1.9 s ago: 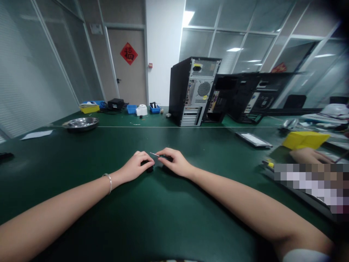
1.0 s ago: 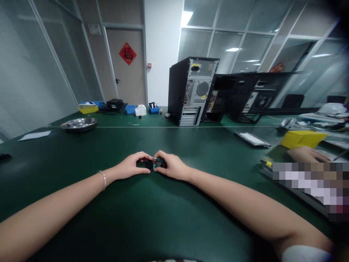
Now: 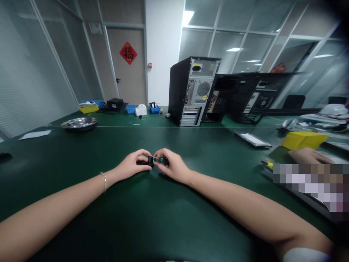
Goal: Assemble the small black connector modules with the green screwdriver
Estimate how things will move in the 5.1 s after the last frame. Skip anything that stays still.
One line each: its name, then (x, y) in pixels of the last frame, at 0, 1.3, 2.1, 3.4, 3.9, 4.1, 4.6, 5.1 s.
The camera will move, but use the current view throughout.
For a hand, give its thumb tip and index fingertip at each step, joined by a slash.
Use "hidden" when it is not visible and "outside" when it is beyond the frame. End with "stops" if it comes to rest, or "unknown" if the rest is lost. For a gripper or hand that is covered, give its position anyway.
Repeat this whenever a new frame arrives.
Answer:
small black connector module: (146, 162) (148, 160) (151, 162) (152, 161) (151, 159) (151, 160) (150, 160) (159, 151)
small black connector module: (164, 163) (164, 163) (161, 167) (159, 163) (159, 162) (158, 163) (158, 163) (166, 155)
left hand: (152, 168)/(151, 158) (151, 162)/(154, 156) (152, 167)/(153, 152) outside unknown
right hand: (156, 163)/(157, 160) (155, 163)/(155, 161) (152, 172)/(150, 158) (150, 165)/(149, 156) (149, 165)/(149, 156) (149, 165)/(149, 156) (149, 165)/(149, 157) (157, 157)/(159, 148)

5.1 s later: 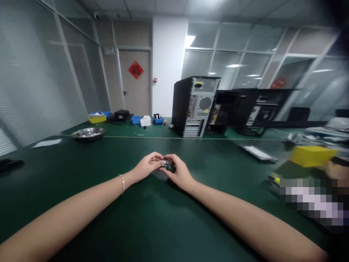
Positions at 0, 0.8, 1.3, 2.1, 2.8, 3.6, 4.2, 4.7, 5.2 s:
small black connector module: (163, 163) (157, 160) (156, 162) (157, 164) (158, 164) (157, 160) (157, 162) (159, 164) (156, 169)
small black connector module: (171, 167) (168, 178) stops
left hand: (165, 162)/(163, 161) (158, 163)/(160, 159) (158, 162)/(161, 160) (158, 164)/(160, 160) (157, 162)/(157, 158) (158, 162)/(161, 159) (159, 163)/(163, 161) (159, 163)/(162, 162) (159, 167)/(162, 168)
right hand: (162, 169)/(163, 160) (164, 163)/(164, 166) (164, 164)/(163, 168) (163, 166)/(162, 170) (163, 166)/(162, 171) (166, 163)/(164, 166) (167, 166)/(165, 168) (166, 165)/(165, 168) (167, 163)/(167, 166)

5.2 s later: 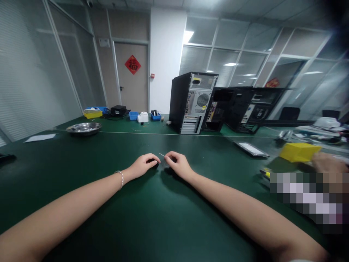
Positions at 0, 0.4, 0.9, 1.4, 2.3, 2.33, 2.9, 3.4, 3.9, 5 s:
small black connector module: (167, 170) (167, 170) (168, 166) (170, 165) (169, 166) (169, 166) (169, 165) (170, 163) (169, 163) (168, 165)
left hand: (157, 161)/(160, 163) (160, 166)/(164, 170) (162, 170)/(158, 166) (160, 170)/(161, 162) (161, 172)/(160, 162) (161, 172)/(160, 162) (161, 172)/(162, 162) (161, 169)/(163, 162) (156, 166)/(163, 162) (158, 166)/(162, 164)
right hand: (165, 157)/(164, 161) (165, 158)/(164, 161) (163, 166)/(161, 163) stops

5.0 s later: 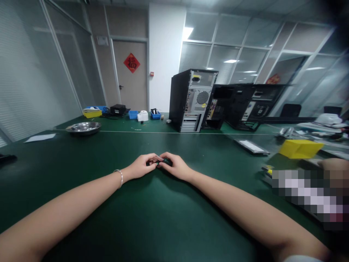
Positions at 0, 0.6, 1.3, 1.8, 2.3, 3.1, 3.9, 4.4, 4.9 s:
green and black screwdriver: (166, 161) (166, 160) (166, 160) (166, 160) (167, 160) (167, 159) hidden hidden (157, 170)
small black connector module: (153, 163) (154, 156) (153, 155) (155, 156) (155, 156) (155, 156) (164, 157) (162, 153) (152, 157)
left hand: (157, 164)/(162, 162) (155, 154)/(157, 154) (157, 157)/(156, 154) (158, 158)/(156, 155) (157, 158)/(156, 154) (157, 157)/(156, 154) (166, 157)/(165, 154) (165, 154)/(163, 150) (157, 158)/(155, 155)
right hand: (160, 164)/(158, 161) (162, 162)/(157, 156) (162, 162)/(157, 157) (162, 162)/(157, 157) (161, 162)/(157, 156) (162, 161)/(158, 155) (144, 194)/(124, 195) (146, 188)/(135, 182) (153, 171)/(151, 168)

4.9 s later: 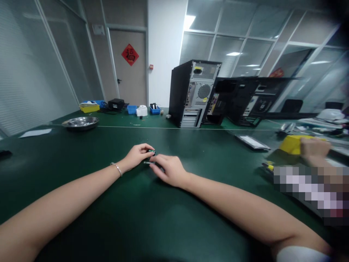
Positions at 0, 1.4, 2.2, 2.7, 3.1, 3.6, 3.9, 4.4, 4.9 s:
green and black screwdriver: (156, 165) (165, 154) stops
left hand: (156, 153)/(155, 150) (156, 154)/(155, 149) (155, 154)/(155, 149) (153, 151)/(152, 142) (153, 151)/(152, 145) (153, 148)/(155, 146) stops
right hand: (152, 166)/(150, 163) (160, 156)/(157, 152) (159, 157)/(156, 153) (159, 156)/(158, 154) (159, 156)/(158, 155) (161, 154)/(158, 150) stops

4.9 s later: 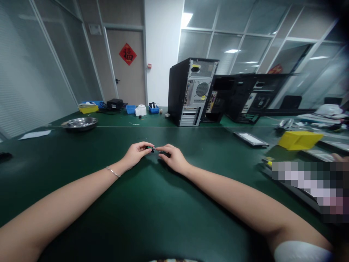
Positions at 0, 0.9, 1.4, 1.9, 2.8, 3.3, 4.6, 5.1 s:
small black connector module: (151, 149) (151, 149) (152, 150) (152, 150) (149, 149) (151, 157) (155, 152) (156, 154)
small black connector module: (162, 162) (162, 162) (162, 162) (162, 162) (162, 162) (162, 162) (166, 153) (166, 155)
left hand: (153, 150)/(154, 147) (152, 150)/(154, 148) (153, 151)/(154, 146) (153, 150)/(153, 145) (152, 148)/(153, 147) (157, 158)/(159, 161) (157, 158)/(156, 148) (158, 160)/(157, 151)
right hand: (160, 155)/(155, 149) (160, 155)/(155, 150) (159, 155)/(155, 149) (159, 155)/(155, 148) (160, 153)/(156, 148) (161, 152)/(158, 148) (160, 154)/(162, 150) (159, 156)/(159, 152)

